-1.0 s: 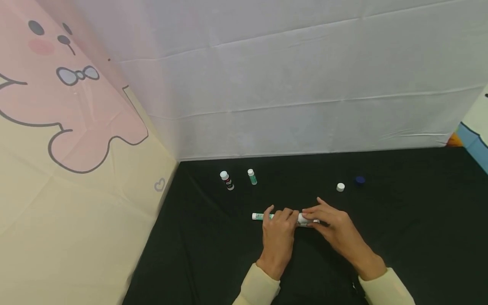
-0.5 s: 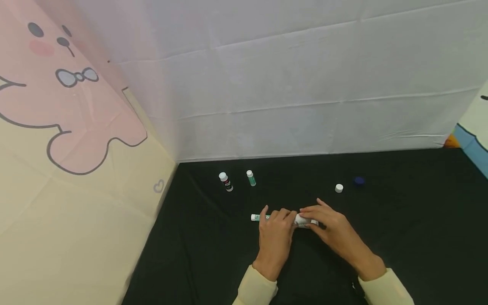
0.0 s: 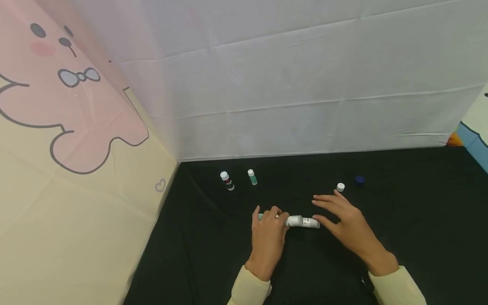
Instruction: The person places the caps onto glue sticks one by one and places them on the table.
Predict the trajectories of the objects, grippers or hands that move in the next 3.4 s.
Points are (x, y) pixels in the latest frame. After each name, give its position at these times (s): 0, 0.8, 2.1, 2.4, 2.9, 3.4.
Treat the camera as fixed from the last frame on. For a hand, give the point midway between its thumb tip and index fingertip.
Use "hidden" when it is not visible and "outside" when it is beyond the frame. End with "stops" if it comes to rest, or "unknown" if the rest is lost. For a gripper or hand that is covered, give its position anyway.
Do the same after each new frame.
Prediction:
large white glue stick: (287, 220) (290, 235) (287, 238) stops
left hand: (288, 221) (287, 236) (284, 237) (277, 224) (257, 194) (249, 186)
right hand: (313, 210) (331, 199) (341, 188) stops

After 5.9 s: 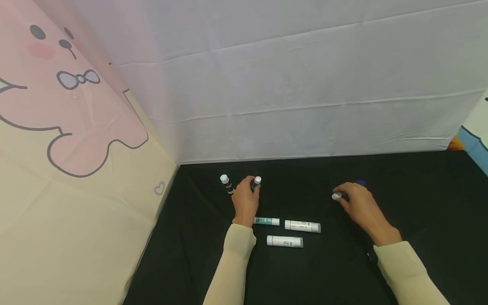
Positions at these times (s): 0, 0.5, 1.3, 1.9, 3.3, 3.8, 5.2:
small green glue stick: (255, 183) (263, 190) (276, 201) (285, 207) (294, 217) (295, 219) (278, 214)
small white cap: (336, 196) (331, 199) (318, 202) (305, 208) (303, 217) (302, 219) (287, 214)
left hand: (257, 182) (264, 189) (275, 200) (284, 207) (296, 216) (298, 219) (278, 214)
right hand: (336, 196) (331, 200) (317, 203) (307, 209) (306, 219) (305, 221) (305, 216)

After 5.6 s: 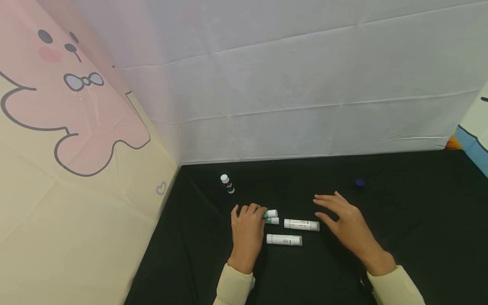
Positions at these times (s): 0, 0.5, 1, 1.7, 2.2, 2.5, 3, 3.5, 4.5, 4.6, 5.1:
small green glue stick: (265, 214) (254, 221) (248, 230) (246, 232) (245, 231) (242, 228) stops
small white cap: (273, 213) (261, 220) (256, 230) stops
left hand: (265, 214) (254, 221) (248, 231) (245, 233) (245, 233) (237, 218) (226, 198) (223, 190) (225, 182) (225, 181) (229, 182)
right hand: (315, 208) (327, 203) (339, 197) (350, 189) (355, 185) stops

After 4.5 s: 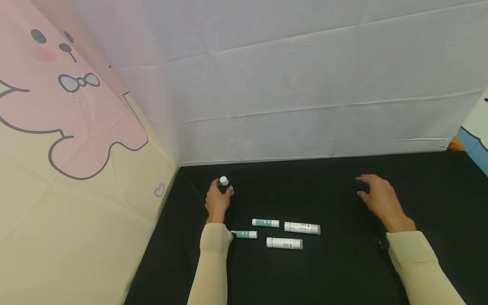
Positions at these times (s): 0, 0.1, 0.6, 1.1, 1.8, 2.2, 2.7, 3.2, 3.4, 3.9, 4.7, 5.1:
dark navy glue stick: (226, 186) (226, 185) (227, 186) (227, 187) (240, 191) (249, 195) (259, 197) (267, 200) (270, 202) (275, 205) (280, 206) (283, 208)
dark blue cap: (360, 185) (360, 185) (361, 186) (359, 184) (348, 189) (336, 193) (325, 197) (316, 200) (309, 202) (299, 205) (294, 207) (294, 210)
left hand: (224, 183) (224, 183) (228, 184) (229, 185) (242, 189) (251, 193) (261, 196) (268, 199) (272, 200) (276, 203) (281, 204) (285, 206)
right hand: (357, 185) (357, 186) (359, 187) (356, 185) (347, 189) (336, 193) (324, 197) (316, 201) (311, 202) (301, 207) (297, 211) (296, 213)

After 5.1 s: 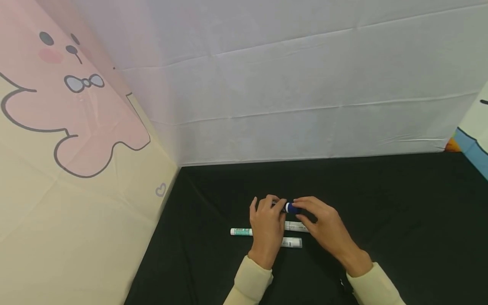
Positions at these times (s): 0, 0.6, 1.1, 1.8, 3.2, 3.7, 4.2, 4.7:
dark navy glue stick: (283, 207) (288, 208) (288, 209) (290, 215) (291, 216) (275, 222) (255, 227) (246, 236)
dark blue cap: (294, 208) (297, 208) (297, 209) (297, 215) (298, 216) (285, 220) (264, 225) (255, 235)
left hand: (284, 205) (290, 207) (289, 208) (290, 216) (291, 214) (276, 221) (254, 227) (248, 237)
right hand: (295, 212) (298, 211) (298, 212) (299, 217) (302, 217) (303, 219) (311, 219) (322, 220)

